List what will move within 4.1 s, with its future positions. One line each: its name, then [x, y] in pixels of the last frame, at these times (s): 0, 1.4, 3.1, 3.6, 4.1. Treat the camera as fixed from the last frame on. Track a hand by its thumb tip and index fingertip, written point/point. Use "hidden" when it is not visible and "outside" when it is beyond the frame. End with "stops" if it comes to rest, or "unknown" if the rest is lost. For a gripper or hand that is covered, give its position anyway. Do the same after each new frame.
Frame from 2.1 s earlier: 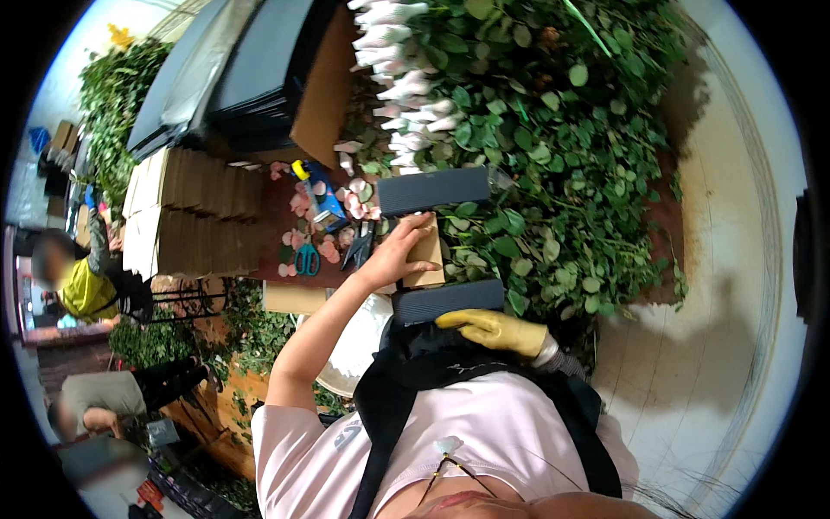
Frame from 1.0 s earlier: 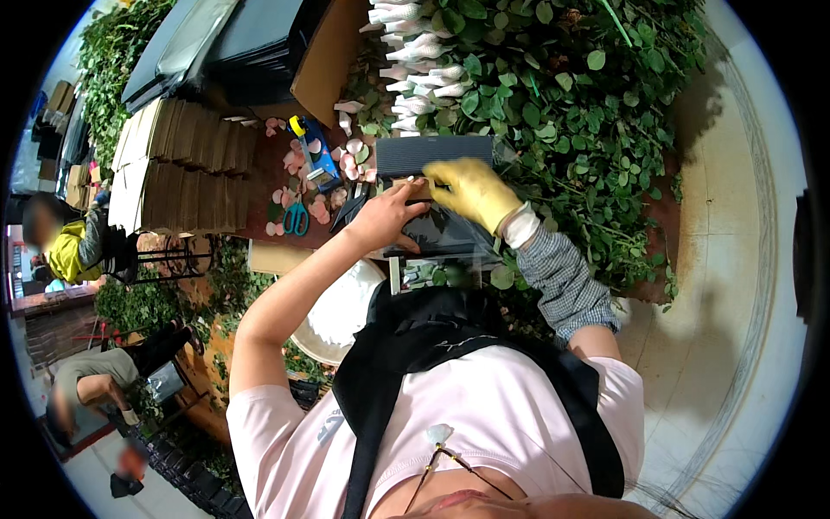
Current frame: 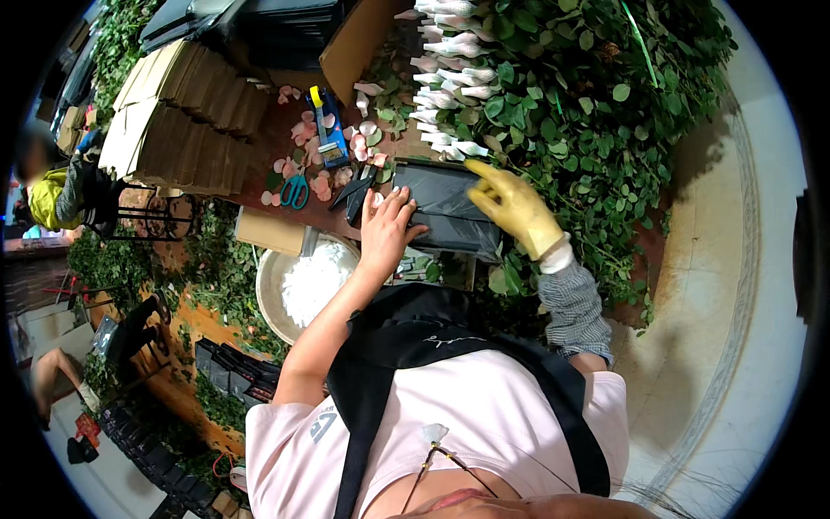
black stapler: [355, 192] [391, 235] [363, 197] [519, 258] [498, 241]
left hand: [422, 229]/[412, 202] [384, 257]/[381, 240] [376, 222]/[361, 191] [450, 240]/[465, 199] [447, 228]/[454, 215]
right hand: [467, 202]/[466, 168] [439, 214]/[425, 191] [424, 256]/[418, 225] [515, 284]/[527, 279] [494, 274]/[510, 274]

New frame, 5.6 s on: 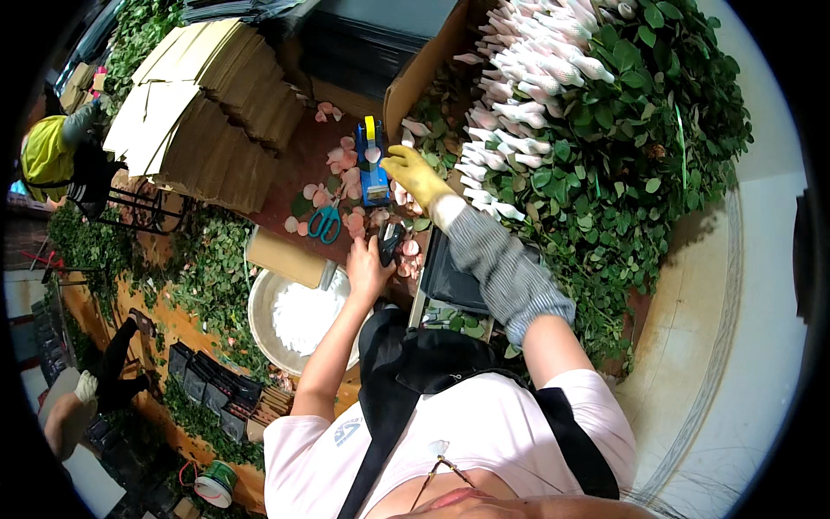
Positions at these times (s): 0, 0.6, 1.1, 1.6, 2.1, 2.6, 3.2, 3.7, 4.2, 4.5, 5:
rose bouquet in black wrapper: [460, 275] [460, 275] [460, 275] [460, 275] [460, 275] [460, 275] [478, 264] [470, 262] [450, 252] [443, 253] [546, 333]
short strip of clear tape: hidden [392, 197] [476, 268] hidden hidden hidden hidden hidden hidden hidden hidden
long strip of clear tape: hidden hidden hidden hidden [369, 256] [479, 257] [529, 298] [528, 296] [521, 282] hidden hidden
left hand: [390, 264]/[371, 237] [361, 264]/[354, 250] [386, 264]/[386, 259] [368, 269]/[371, 265] [365, 204]/[374, 215] [461, 189]/[466, 198] [482, 308]/[522, 282] [512, 276]/[519, 268] [512, 289]/[529, 266] [404, 259]/[392, 244] [527, 342]/[522, 345]
right hand: [382, 162]/[383, 157] [404, 220]/[414, 221] [474, 284]/[491, 305] [386, 178]/[385, 169] [375, 305]/[375, 310] [503, 312]/[490, 319] [547, 323]/[532, 333] [548, 321]/[535, 326] [481, 311]/[480, 300] [504, 324]/[499, 310] [569, 335]/[565, 326]

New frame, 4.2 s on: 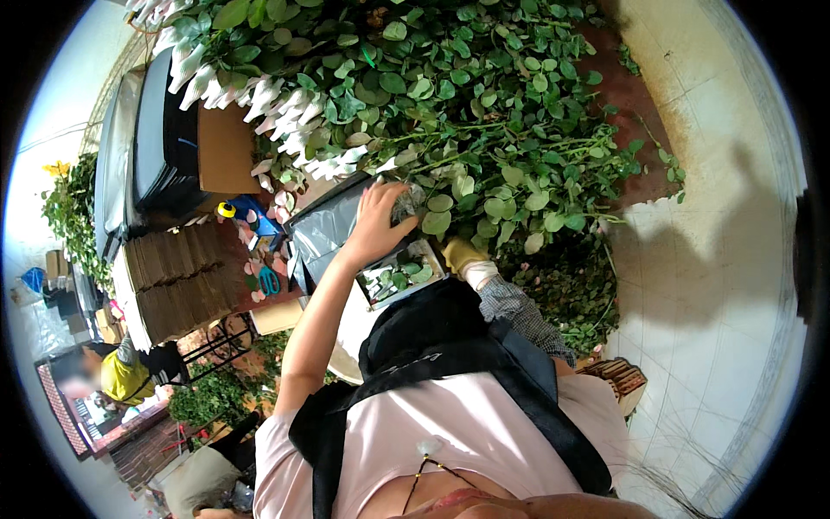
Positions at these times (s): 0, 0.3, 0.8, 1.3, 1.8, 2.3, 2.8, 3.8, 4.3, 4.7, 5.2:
rose bouquet in black wrapper: [348, 230] [356, 230] [506, 224] [686, 315] [683, 328] [648, 330] [625, 215] [563, 139] [350, 244] [340, 398] [378, 473]
leafy rose stem with netted bud: hidden hidden [370, 181] [427, 169] [479, 154] [400, 77] hidden hidden hidden hidden hidden
left hand: [404, 222]/[399, 188] [310, 271]/[299, 266] [301, 319]/[302, 323] [428, 189]/[422, 166] [433, 195]/[439, 182] [340, 95]/[343, 87] [396, 220]/[416, 140] [307, 252]/[289, 200] [407, 396]/[326, 382] [399, 457]/[377, 452] [384, 481]/[391, 473]
right hand: [443, 244]/[442, 232] [470, 242]/[457, 231] [539, 204]/[537, 195] [647, 278]/[653, 268] [614, 324]/[621, 321] [597, 338]/[603, 336] [602, 339]/[609, 337] [562, 187]/[573, 172] [334, 247]/[334, 230] [298, 434]/[294, 422] [331, 465]/[323, 456]

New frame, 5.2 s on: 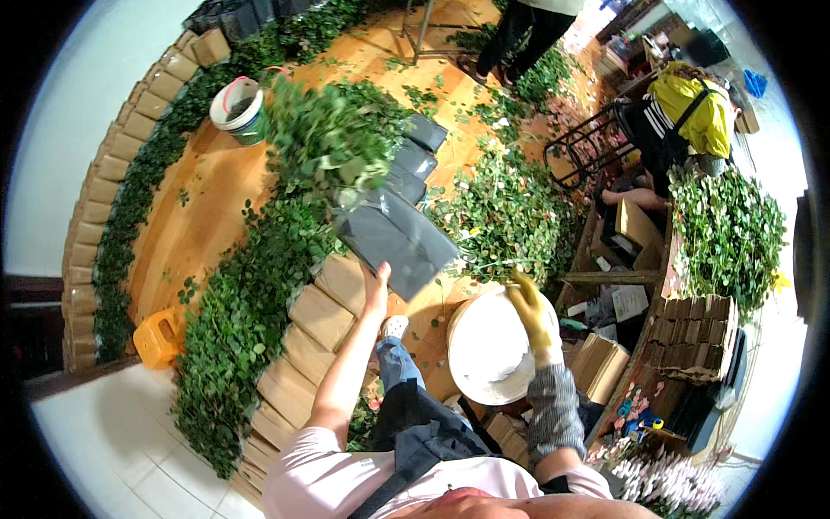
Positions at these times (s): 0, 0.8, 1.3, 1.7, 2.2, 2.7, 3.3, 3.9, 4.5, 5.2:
rose bouquet in black wrapper: [386, 231] [413, 240] stops
black wrapping sheet with clear film: hidden hidden hidden hidden hidden hidden hidden [740, 380] [734, 435] [644, 505]
left hand: [389, 261]/[373, 252] [394, 300]/[392, 304] [489, 390]/[487, 385] [540, 457]/[540, 454] [594, 490]/[596, 494] [592, 490]/[595, 490] [589, 491]/[593, 490] [738, 358]/[733, 352] [728, 430]/[724, 428] [707, 417]/[699, 411]
right hand: [518, 291]/[523, 275] [510, 423]/[515, 415] [493, 486]/[497, 482] outside/[533, 518] outside [543, 514]/[552, 517] outside [589, 502]/[598, 500] [603, 509]/[609, 507] outside

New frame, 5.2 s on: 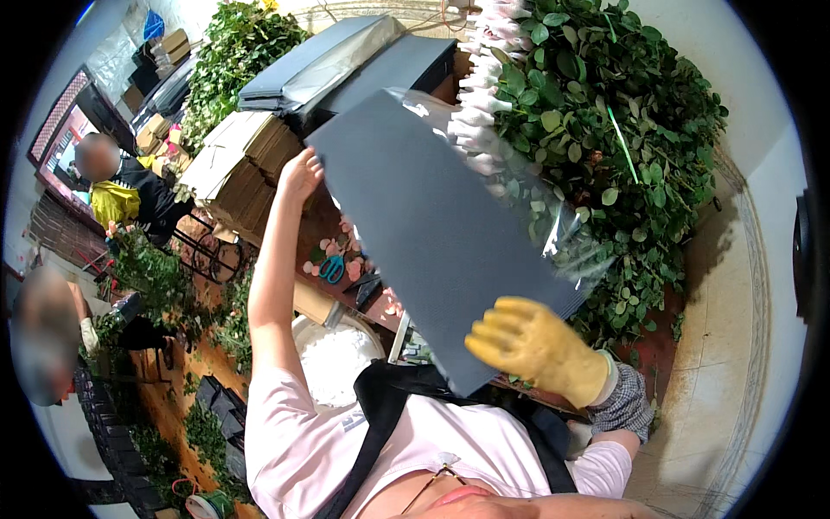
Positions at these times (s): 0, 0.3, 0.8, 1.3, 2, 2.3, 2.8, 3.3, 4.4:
black wrapping sheet with clear film: [434, 234] [429, 286] [445, 295] [474, 301] [476, 299] [475, 301] [469, 305] [473, 307] [460, 319]
brown cardboard divider: hidden hidden hidden hidden hidden hidden [226, 169] [236, 162] [399, 299]
left hand: [304, 140]/[319, 144] [430, 222]/[448, 178] [405, 279]/[404, 276] [464, 310]/[471, 299] [460, 335]/[472, 296] [457, 333]/[470, 294] [361, 270]/[361, 259] [247, 177]/[227, 163] [404, 277]/[414, 299]
right hand: [503, 350]/[479, 334] [533, 273]/[525, 251] [471, 297]/[470, 285] [458, 269]/[457, 256] [460, 349]/[456, 321] [452, 334]/[446, 312] [470, 338]/[459, 294] [474, 337]/[461, 293] [465, 338]/[453, 295]

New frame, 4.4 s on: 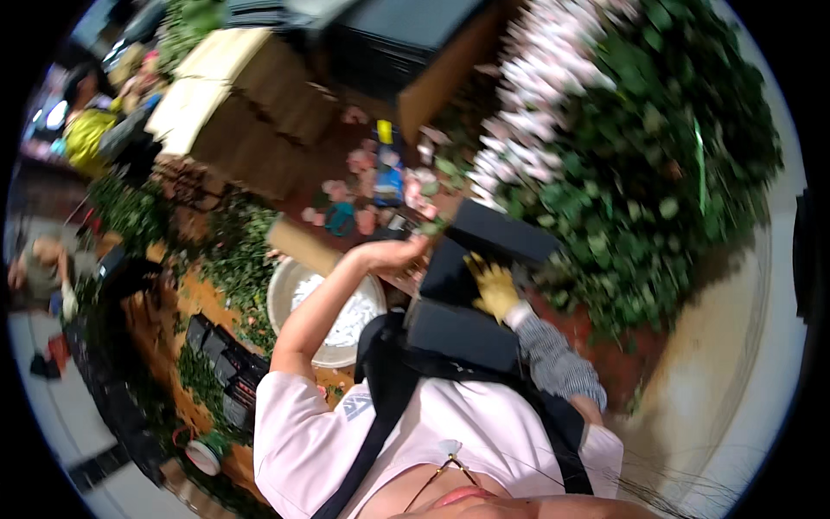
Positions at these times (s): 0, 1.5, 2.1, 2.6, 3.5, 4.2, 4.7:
black wrapping sheet with clear film: [473, 283] [484, 275] [493, 284] stops
brown cardboard divider: [412, 263] [444, 259] [445, 259] [445, 258] [447, 252] stops
long-stemmed pink rose: hidden hidden [722, 43] [697, 52] [512, 301] [499, 300] [497, 304]
long-stemmed pink rose: hidden hidden hidden hidden hidden [616, 185] [626, 162]
left hand: [422, 239]/[428, 262] [436, 279]/[431, 265] [444, 285]/[433, 262] [446, 285]/[436, 264] [440, 271]/[451, 259] [444, 271]/[442, 249] [440, 286]/[452, 265]
right hand: [476, 304]/[469, 257] [453, 328]/[459, 310] [722, 58]/[726, 40] [710, 80]/[708, 60] [524, 314]/[535, 294] [574, 258]/[587, 236] [625, 186]/[649, 168]

